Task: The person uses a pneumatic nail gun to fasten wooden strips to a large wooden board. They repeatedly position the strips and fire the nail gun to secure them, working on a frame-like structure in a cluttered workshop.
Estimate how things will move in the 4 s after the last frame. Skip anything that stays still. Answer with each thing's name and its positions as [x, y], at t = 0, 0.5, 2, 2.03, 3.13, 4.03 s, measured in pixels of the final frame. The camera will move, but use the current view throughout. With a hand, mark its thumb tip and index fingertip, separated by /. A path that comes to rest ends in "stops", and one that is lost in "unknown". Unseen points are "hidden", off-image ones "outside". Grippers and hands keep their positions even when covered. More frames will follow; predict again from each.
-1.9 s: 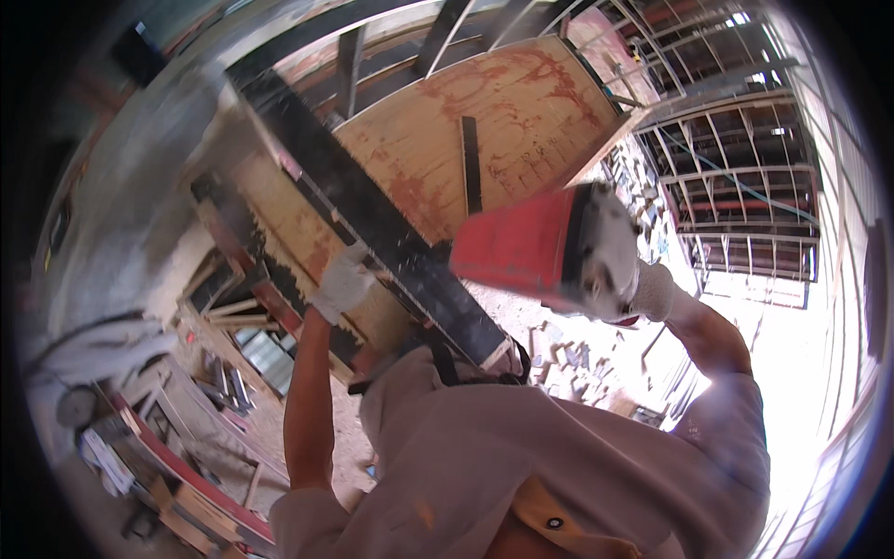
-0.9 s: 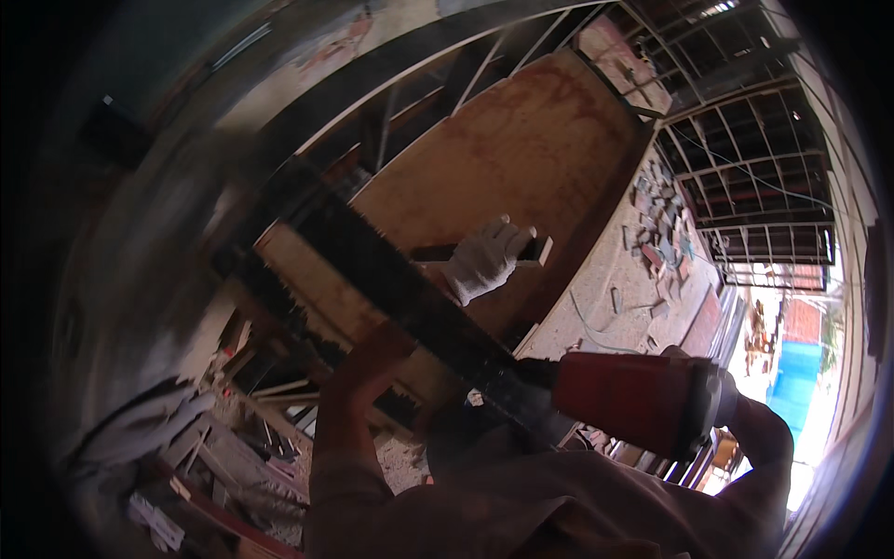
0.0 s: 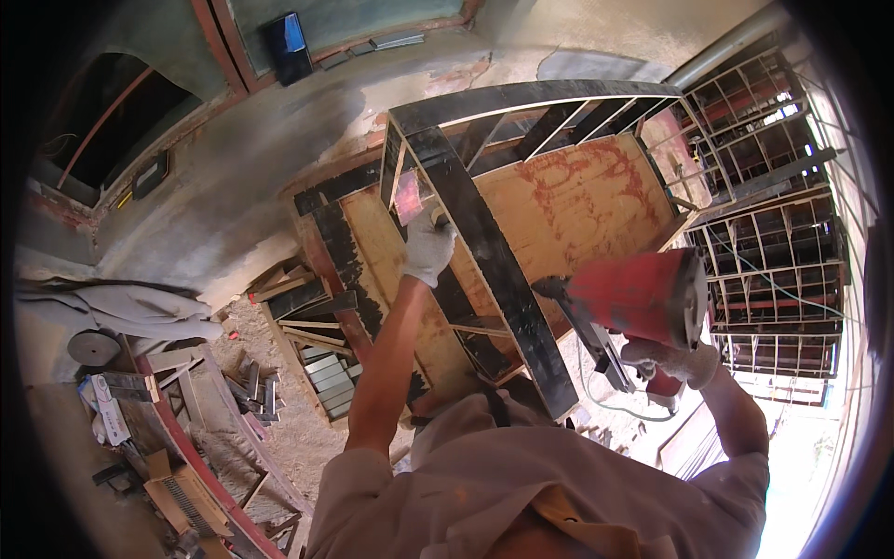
red pneumatic nail gun: [631, 305] [609, 217] [566, 162] [566, 163] [555, 158] [543, 148]
short black wooden strip: [430, 224] [418, 204] [420, 213] [425, 222] stops
left hand: [449, 220]/[456, 207] [447, 194]/[452, 179] [458, 193]/[463, 178] [459, 196]/[464, 181] [456, 199]/[462, 184] [456, 203]/[463, 182]
right hand: [635, 347]/[629, 332] [612, 277]/[609, 276] [576, 216]/[582, 212] [576, 216]/[582, 211] [573, 215]/[567, 208] [575, 209]/[560, 211]

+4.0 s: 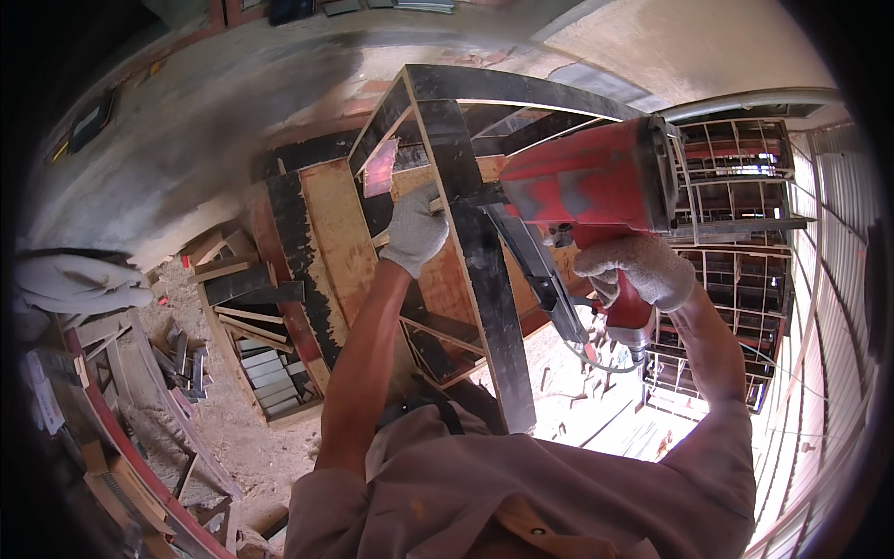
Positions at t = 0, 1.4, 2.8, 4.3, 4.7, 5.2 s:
red pneumatic nail gun: [584, 193] [603, 421] [674, 280] hidden hidden [681, 211]
claw hammer with wooden handle: hidden hidden [692, 212] hidden [741, 307] [633, 223]
short black wooden strip: [408, 224] hidden hidden [411, 256] stops
left hand: [444, 208]/[459, 187] [460, 181]/[427, 175] [686, 194]/[679, 179] [638, 272]/[629, 269] [589, 335]/[573, 344] [404, 251]/[358, 261]
right hand: [601, 272]/[581, 267] [563, 428]/[566, 417] [656, 296]/[655, 295] [635, 285]/[636, 285] [637, 285]/[629, 277] [640, 238]/[644, 219]

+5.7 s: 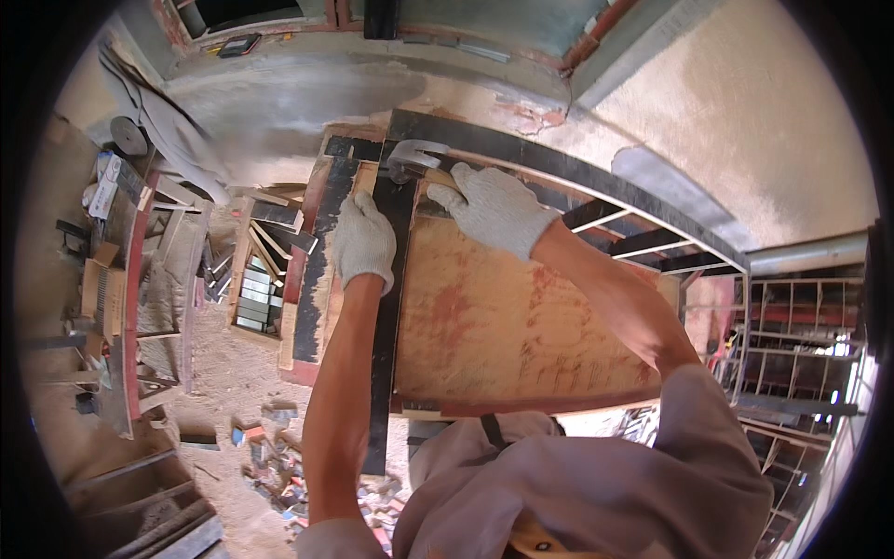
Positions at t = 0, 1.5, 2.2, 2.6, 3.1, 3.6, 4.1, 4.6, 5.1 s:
claw hammer with wooden handle: [433, 173] [440, 122] [653, 293] [656, 188] [653, 199] [740, 396] [750, 405] hidden hidden
large curved black wooden frame: [552, 252] [552, 252] [552, 252] [552, 252] [552, 252] [552, 252] [552, 252] [540, 268] [513, 260]
short black wooden strip: [406, 254] [406, 254] [406, 254] [406, 254] [406, 254] [406, 254] [406, 254] [406, 272] [406, 292]
left hand: [364, 192]/[359, 199] [421, 201]/[401, 176] [396, 196]/[385, 168] [361, 214]/[355, 177] [365, 213]/[358, 171] [359, 210]/[344, 171] [543, 390]/[515, 396] [568, 401]/[547, 398] [581, 400]/[567, 395]
right hand: [436, 183]/[456, 179] [435, 123]/[441, 120] [631, 289]/[632, 277] [662, 194]/[655, 211] [649, 212]/[643, 206] [668, 373]/[662, 376] [690, 418]/[691, 420] [731, 250]/[729, 235] [712, 239]/[706, 236]

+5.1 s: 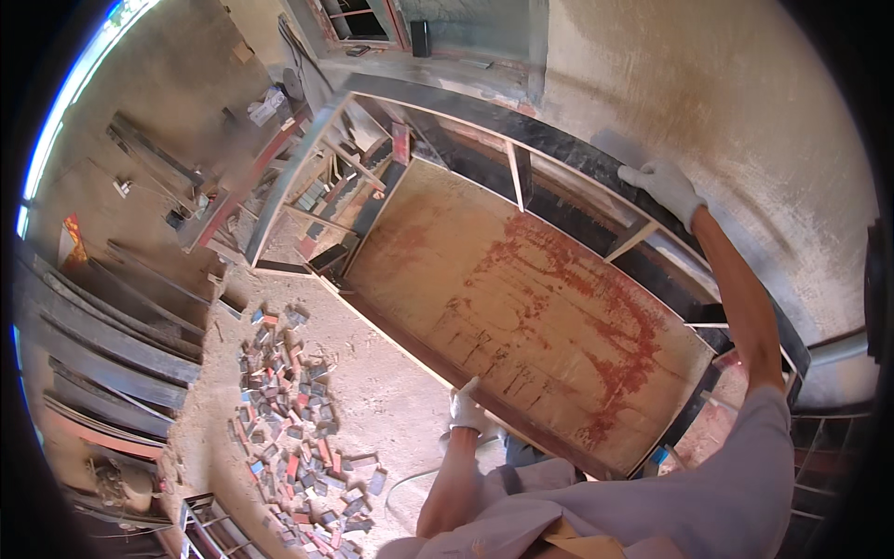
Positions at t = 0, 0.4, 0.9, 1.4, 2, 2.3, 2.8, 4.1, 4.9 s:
large curved black wooden frame: [517, 259] [562, 198] [558, 302] [501, 425] [533, 346] [550, 365] [612, 384] [626, 388] [643, 393]
left hand: [477, 376]/[474, 372] [489, 235]/[499, 207] [385, 344]/[401, 353] [376, 416]/[389, 419] [455, 389]/[460, 388] [544, 453]/[568, 435] [563, 430]/[559, 414] [654, 499]/[633, 497] [711, 436]/[703, 442]
right hand: [626, 169]/[646, 188] [611, 126]/[634, 132] [405, 425]/[418, 417] outside [697, 518]/[700, 516] [695, 519]/[693, 515] [688, 525]/[683, 520] [689, 510]/[701, 502] [709, 490]/[706, 493]

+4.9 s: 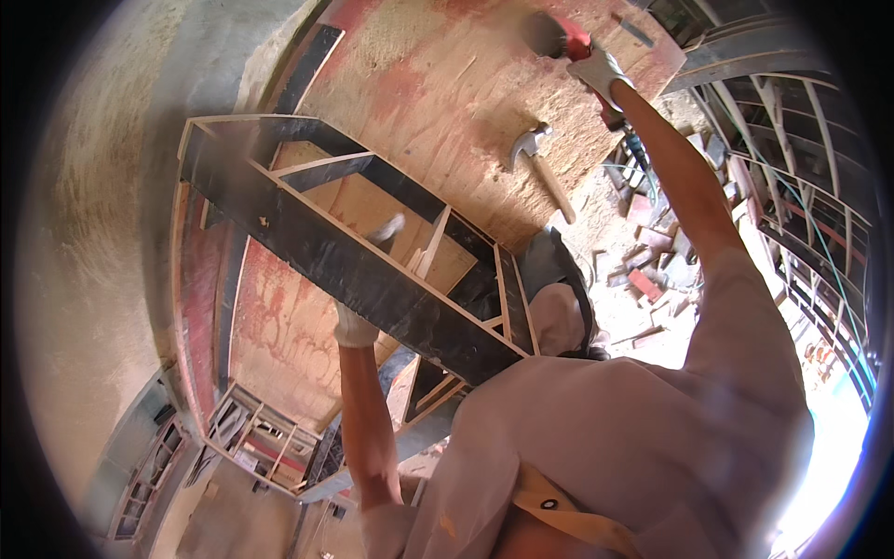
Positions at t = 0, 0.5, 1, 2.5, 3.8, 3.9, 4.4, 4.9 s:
red pneumatic nail gun: [573, 49] [682, 244] [606, 300] [592, 270] [309, 24] [281, 22] [260, 56] [271, 48]
large curved black wooden frame: [335, 307] [305, 323] stops
left hand: [359, 253]/[383, 236] [399, 200]/[413, 185] [411, 206]/[433, 183] [408, 186]/[428, 172] [293, 158]/[289, 144] [299, 151]/[297, 134] [312, 148]/[305, 134] [298, 161]/[289, 149]
right hand: [568, 70]/[577, 67] [649, 315]/[658, 326] [552, 402]/[554, 375] [542, 413]/[531, 373] [299, 233]/[333, 233] [279, 225]/[314, 218] [245, 228]/[275, 216] [250, 214]/[280, 222]

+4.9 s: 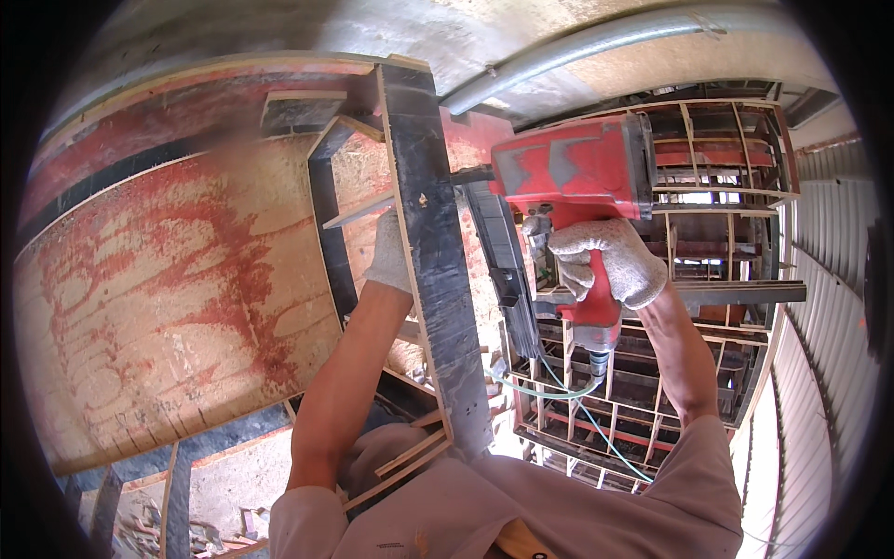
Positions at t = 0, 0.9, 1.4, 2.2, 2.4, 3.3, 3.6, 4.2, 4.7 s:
red pneumatic nail gun: [567, 182] [564, 171] [613, 235] [492, 285] [479, 289] [541, 315] stops
claw hammer with wooden handle: hidden hidden hidden [448, 333] [448, 333] [555, 226] [547, 208] [563, 329] [461, 302]
left hand: [415, 193]/[431, 182] [365, 187]/[424, 177] [333, 149]/[406, 184] [406, 281]/[371, 284] [390, 290]/[361, 300] [406, 282]/[370, 272] [394, 279]/[368, 268] [358, 293]/[341, 275] [376, 443]/[346, 426]
right hand: [567, 234]/[559, 250] [564, 230]/[547, 232] [613, 314]/[601, 308] [491, 298]/[498, 286] [462, 305]/[489, 292] [495, 191]/[484, 173] [487, 183]/[473, 170] [528, 345]/[511, 319] [450, 308]/[456, 304]

